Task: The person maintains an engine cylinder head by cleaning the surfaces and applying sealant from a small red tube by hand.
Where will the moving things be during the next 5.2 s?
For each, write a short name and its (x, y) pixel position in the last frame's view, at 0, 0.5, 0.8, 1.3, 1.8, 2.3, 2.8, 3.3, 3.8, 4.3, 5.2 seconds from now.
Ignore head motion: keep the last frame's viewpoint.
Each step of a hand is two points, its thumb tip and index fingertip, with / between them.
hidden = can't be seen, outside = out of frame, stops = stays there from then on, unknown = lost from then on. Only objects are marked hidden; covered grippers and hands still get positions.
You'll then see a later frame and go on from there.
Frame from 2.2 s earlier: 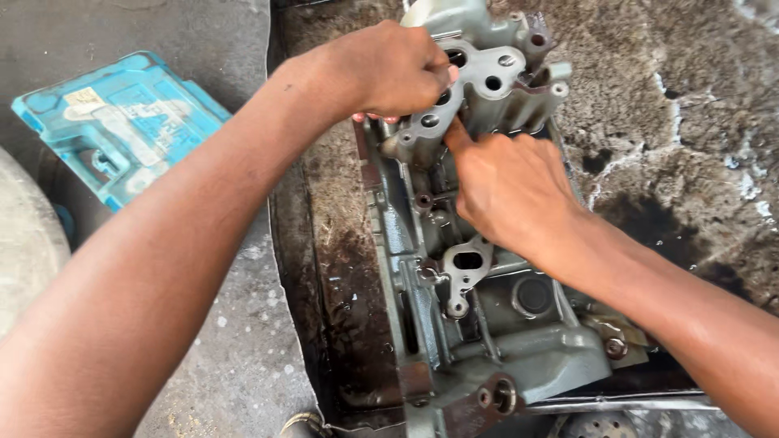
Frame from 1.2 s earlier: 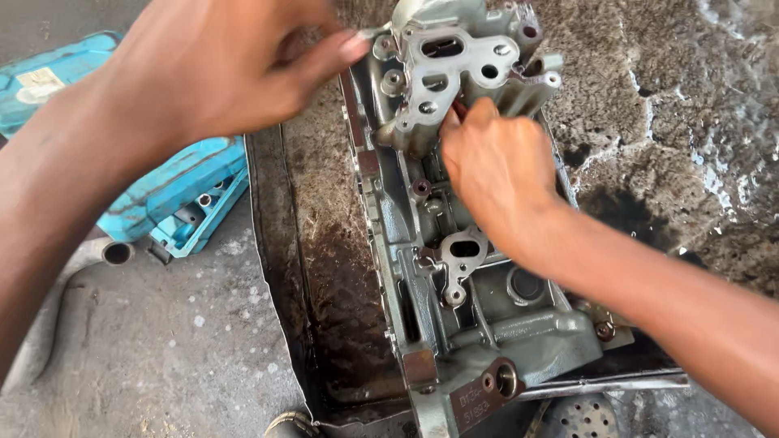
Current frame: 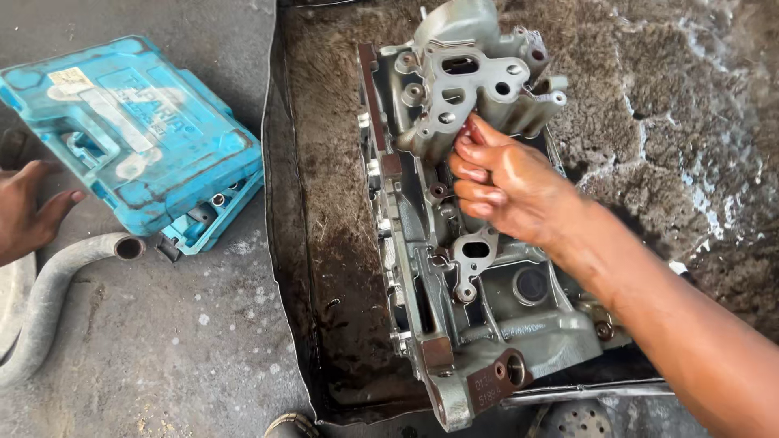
small red folded strip (flattened tube or sandpaper): (469, 129) (471, 123) (473, 120) (474, 116) (468, 100) (465, 116) (463, 133) (461, 138) hidden hidden hidden
left hand: (85, 192)/(62, 175) (78, 198)/(44, 182) (70, 204)/(33, 195) (88, 253)/(58, 240) (94, 264)/(66, 255) (87, 307)/(62, 300) (99, 268)/(75, 265) (121, 261)/(96, 262) (78, 255)/(52, 244) (87, 276)/(67, 272) (64, 272)/(52, 263)
right hand: (464, 142)/(456, 136) (483, 163)/(462, 133) (495, 164)/(479, 137) (489, 150)/(476, 128) (489, 163)/(476, 142) (485, 149)/(467, 126) (454, 137)/(464, 132) (451, 147)/(457, 133) (437, 161)/(456, 144) (408, 96)/(422, 86) (454, 117)/(458, 118)

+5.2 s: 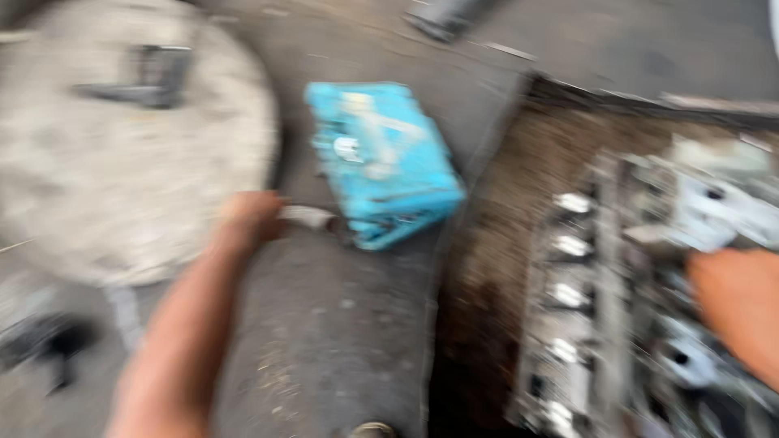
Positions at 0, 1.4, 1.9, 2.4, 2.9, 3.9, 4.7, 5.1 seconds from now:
small red folded strip (flattened tube or sandpaper): hidden hidden (654, 186) (686, 201) (652, 212) (662, 184) (720, 298) (723, 315)
left hand: (280, 228)/(276, 218) (295, 242)/(285, 229) (607, 225)/(630, 154) (617, 199)/(619, 191) (595, 224)/(592, 208) (624, 214)/(622, 214) (698, 278)/(667, 267) (687, 292)/(677, 296)
right hand: (671, 269)/(673, 271) (738, 342)/(697, 286) (684, 215)/(610, 172) (698, 218)/(656, 211) (693, 234)/(677, 164) (711, 168)/(681, 168) (724, 290)/(711, 258) (713, 326)/(711, 295)

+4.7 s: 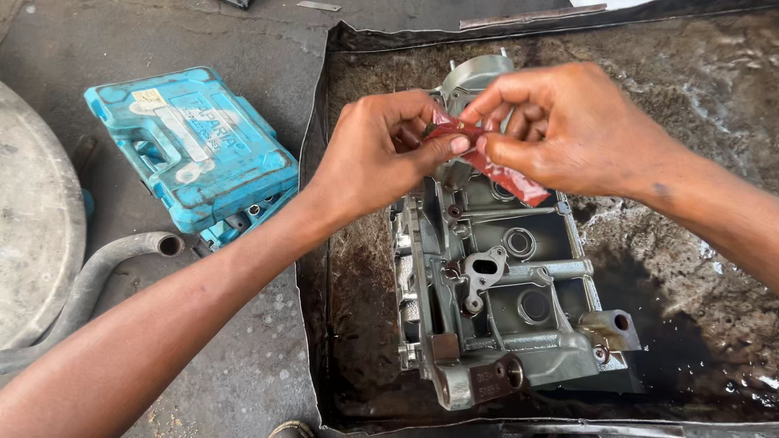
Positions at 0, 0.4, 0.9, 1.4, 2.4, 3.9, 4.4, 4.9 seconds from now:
small red folded strip (flattened tube or sandpaper): (484, 156) (504, 171) (497, 171) (498, 179) (497, 141) (486, 161) stops
left hand: (459, 145)/(439, 144) (472, 162)/(472, 168) (374, 112)/(373, 125) (470, 206)/(463, 170) (486, 190)/(480, 216) (366, 160)/(361, 175) (360, 202)/(354, 203) (344, 221)/(341, 216)
right hand: (486, 148)/(474, 124) (498, 183)/(492, 158) (494, 173)/(497, 163) (501, 193)/(513, 169) (503, 135)/(481, 137) (494, 183)/(491, 167) (497, 171)/(501, 165) (517, 165)/(501, 153)

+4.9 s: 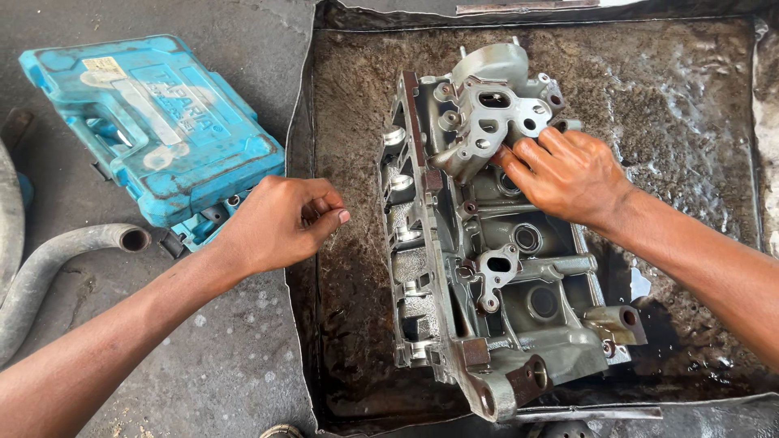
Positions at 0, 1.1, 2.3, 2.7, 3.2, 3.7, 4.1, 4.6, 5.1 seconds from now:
small red folded strip (flattened tube or sandpaper): (499, 158) hidden (516, 167) (514, 156) (514, 151) (512, 148) hidden hidden hidden
left hand: (343, 217)/(338, 211) (335, 244)/(335, 238) (329, 264)/(329, 255) (329, 264)/(329, 253) (324, 275)/(326, 264) (318, 280)/(315, 267) (301, 280)/(300, 266) (270, 263)/(270, 256) (237, 243)/(234, 235)
right hand: (525, 163)/(511, 151) (507, 166)/(511, 173) (500, 165)/(514, 154) (492, 157)/(517, 139) (552, 183)/(528, 162) (524, 179)/(524, 166) (518, 174)/(526, 185) (522, 165)/(528, 172) (521, 163)/(525, 170)

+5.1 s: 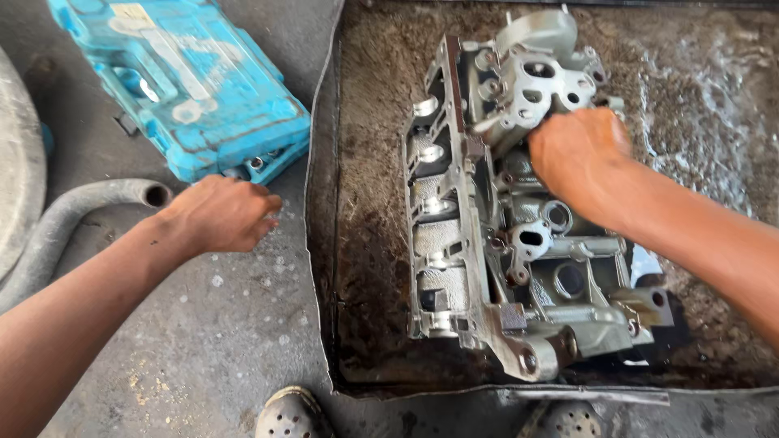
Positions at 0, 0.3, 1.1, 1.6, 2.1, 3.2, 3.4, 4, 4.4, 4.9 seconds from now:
small red folded strip (flattened tube or sandpaper): hidden hidden (544, 143) (540, 155) (538, 164) (539, 152) (546, 160) (537, 159) (541, 162) (547, 167)
left hand: (264, 218)/(260, 210) (217, 227)/(214, 228) (276, 246)/(272, 236) (272, 258)/(267, 247) (270, 262)/(262, 252) (293, 275)/(291, 261) (286, 285)/(279, 274) (257, 283)/(255, 269) (260, 280)/(259, 267) (262, 284)/(267, 265)
right hand: (557, 160)/(559, 168) (589, 176)/(587, 175) (575, 171)/(557, 148) (574, 189)/(548, 140) (566, 160)/(558, 146) (523, 165)/(521, 171) (548, 194)/(528, 171) (564, 164)/(569, 171) (568, 182)/(574, 172) (566, 167)/(570, 163)

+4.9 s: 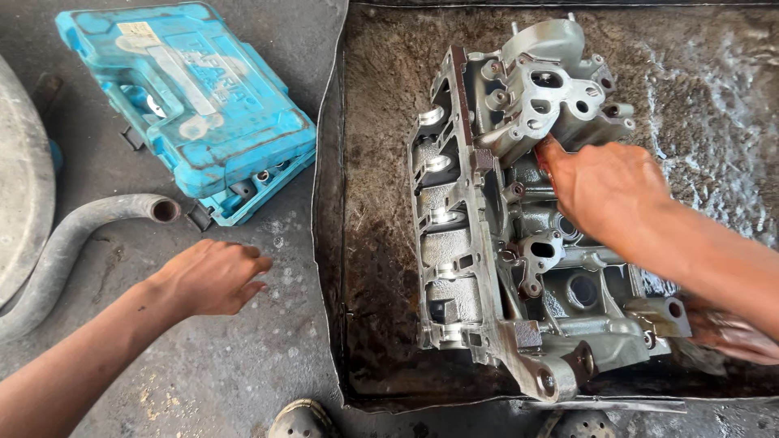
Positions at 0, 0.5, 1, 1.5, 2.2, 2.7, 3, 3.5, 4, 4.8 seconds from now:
small red folded strip (flattened tube or sandpaper): (542, 161) (543, 159) (520, 159) (530, 159) (521, 166) hidden hidden hidden hidden hidden
left hand: (258, 290)/(263, 270) (272, 291)/(270, 275) (273, 291)/(265, 278) (265, 301)/(269, 283) (264, 310)/(263, 296) (244, 317)/(239, 306) (213, 329)/(209, 316) (181, 322)/(179, 306) (194, 325)/(190, 310) (173, 327)/(169, 312)
right hand: (561, 160)/(565, 157) (525, 172)/(546, 175) (532, 159)/(517, 154) (524, 170)/(525, 162) (525, 206)/(509, 139) (569, 206)/(555, 192) (571, 206)/(566, 191) (530, 185)/(532, 187) (524, 175)/(525, 185) (554, 192)/(551, 190)

